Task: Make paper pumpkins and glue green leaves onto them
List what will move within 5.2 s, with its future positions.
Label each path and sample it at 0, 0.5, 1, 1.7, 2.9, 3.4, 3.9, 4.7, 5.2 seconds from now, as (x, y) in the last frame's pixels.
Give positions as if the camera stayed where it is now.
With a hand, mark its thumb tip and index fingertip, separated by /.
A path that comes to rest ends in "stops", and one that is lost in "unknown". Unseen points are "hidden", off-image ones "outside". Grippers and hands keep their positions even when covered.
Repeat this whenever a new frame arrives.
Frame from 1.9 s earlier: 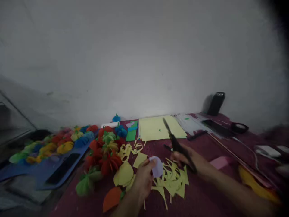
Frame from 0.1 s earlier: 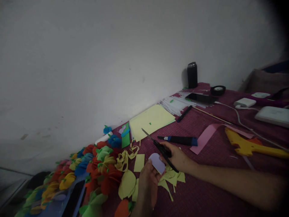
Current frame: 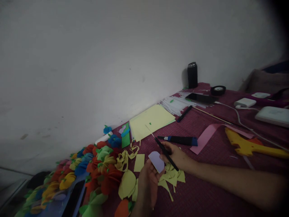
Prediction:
rounded yellow paper cutout: hidden hidden hidden (138, 161) (129, 177) hidden hidden (126, 183) (126, 183)
small yellow paper piece: (140, 162) (140, 162) (140, 162) (140, 162) (140, 162) (140, 162) (145, 160) (157, 156) (157, 158)
left hand: (151, 160)/(155, 155) (152, 160)/(154, 156) (150, 159)/(154, 155) (155, 162)/(150, 159) (127, 172)/(127, 167) (136, 175)/(134, 166) (138, 164)/(140, 160) (155, 158)/(160, 159) (159, 158)/(163, 163)

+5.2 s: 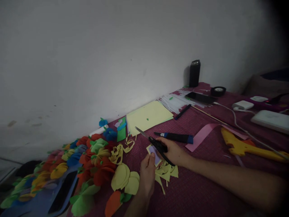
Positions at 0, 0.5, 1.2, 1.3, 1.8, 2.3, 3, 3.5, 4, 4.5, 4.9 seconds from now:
black-handled scissors: (156, 145) (156, 145) (160, 136) (162, 136) (161, 139) (160, 146) (160, 142) (160, 144) (161, 141) (154, 160) (153, 161)
lavender paper template: (154, 155) (154, 156) (151, 154) (151, 153) (153, 152) (160, 161) (150, 152) (151, 154) (144, 152) (128, 152) (131, 153)
small yellow paper piece: (152, 153) (153, 155) (151, 150) (150, 150) (153, 150) (158, 158) (148, 150) (150, 152) (142, 150) (124, 151) (127, 153)
right hand: (159, 152)/(153, 143) (159, 153)/(153, 144) (156, 146)/(157, 135) (156, 146)/(157, 134) (157, 153)/(157, 141) (163, 159)/(158, 148) (155, 157)/(157, 144) (158, 159)/(157, 146) (156, 154)/(155, 143) (156, 174)/(152, 168) (155, 173)/(152, 170)

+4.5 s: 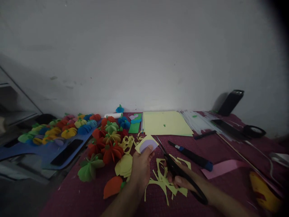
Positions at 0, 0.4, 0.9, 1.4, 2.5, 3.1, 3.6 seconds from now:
black-handled scissors: (173, 165) (173, 166) (172, 166) (172, 165) (174, 165) (181, 167) (183, 167)
lavender paper template: (148, 146) (151, 148) (151, 148) (151, 148) (150, 148) (157, 152) (158, 153)
small yellow paper piece: (147, 143) (149, 146) (149, 146) (149, 145) (149, 146) (154, 150) (156, 150)
left hand: (153, 145)/(150, 143) (155, 147)/(153, 145) (156, 148)/(154, 146) (156, 147)/(154, 146) (155, 147)/(153, 147) (162, 153)/(161, 152) (164, 155)/(163, 154)
right hand: (176, 180)/(166, 172) (175, 179)/(167, 174) (174, 178)/(163, 167) (172, 176)/(162, 164) (173, 176)/(167, 173) (184, 179)/(172, 168) (185, 178)/(178, 176)

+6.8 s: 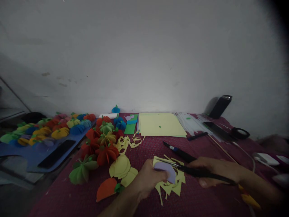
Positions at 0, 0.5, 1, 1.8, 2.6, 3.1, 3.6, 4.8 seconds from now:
black-handled scissors: hidden hidden (218, 176) (168, 163) (172, 149) (175, 151) hidden (176, 175)
lavender paper template: (166, 171) (169, 177) (166, 173) (168, 179) (159, 161) (156, 161) (155, 161) (159, 165)
small yellow paper piece: (163, 165) (164, 170) (163, 166) (164, 171) (158, 153) (156, 153) (154, 154) (157, 158)
left hand: (167, 177)/(173, 173) (168, 185)/(175, 179) (166, 180)/(173, 177) (167, 186)/(170, 181) (161, 155)/(161, 151) (159, 153)/(159, 153) (157, 152)/(156, 151) (162, 157)/(161, 157)

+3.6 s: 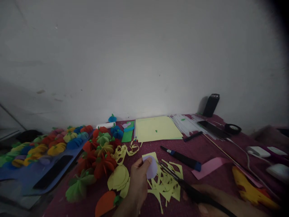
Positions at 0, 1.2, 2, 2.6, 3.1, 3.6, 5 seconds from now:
black-handled scissors: hidden (172, 179) (182, 180) (188, 180) (194, 179) (200, 177) (169, 162)
lavender paper template: (151, 167) (154, 171) (157, 174) (159, 178) (161, 184) (162, 184) (156, 163)
small yellow paper piece: (150, 160) (153, 164) (155, 167) (158, 171) (160, 175) hidden hidden
left hand: (152, 158)/(152, 157) (156, 162)/(156, 162) (159, 166)/(159, 167) (162, 170)/(162, 172) (166, 176)/(166, 177) (167, 176)/(167, 177) (152, 159)/(154, 158)

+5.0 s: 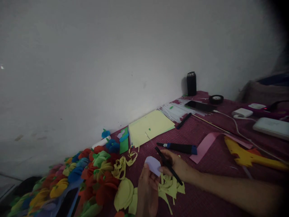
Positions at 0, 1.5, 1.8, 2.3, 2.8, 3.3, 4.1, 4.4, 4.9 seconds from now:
black-handled scissors: (164, 160) (164, 157) (164, 157) (165, 160) (165, 158) (164, 162) (164, 173) (164, 173) (169, 166)
lavender paper template: (153, 166) (159, 176) (159, 176) (160, 176) (158, 177) (151, 177) (145, 176) (145, 176) (155, 184)
small yellow paper piece: hidden hidden (159, 174) (159, 173) (155, 171) (148, 170) (141, 171) (142, 171) (149, 176)
left hand: (148, 163)/(151, 161) (164, 181)/(157, 163) (163, 180)/(157, 163) (162, 178)/(158, 163) (159, 169)/(158, 170) (150, 166)/(152, 170) (143, 166)/(144, 168) (144, 166)/(144, 169) (152, 169)/(155, 174)
right hand: (159, 171)/(158, 156) (164, 173)/(159, 162) (164, 171)/(159, 161) (165, 175)/(159, 163) (161, 171)/(157, 156) (164, 173)/(159, 169) (166, 185)/(164, 182) (165, 185)/(164, 182) (177, 175)/(166, 176)

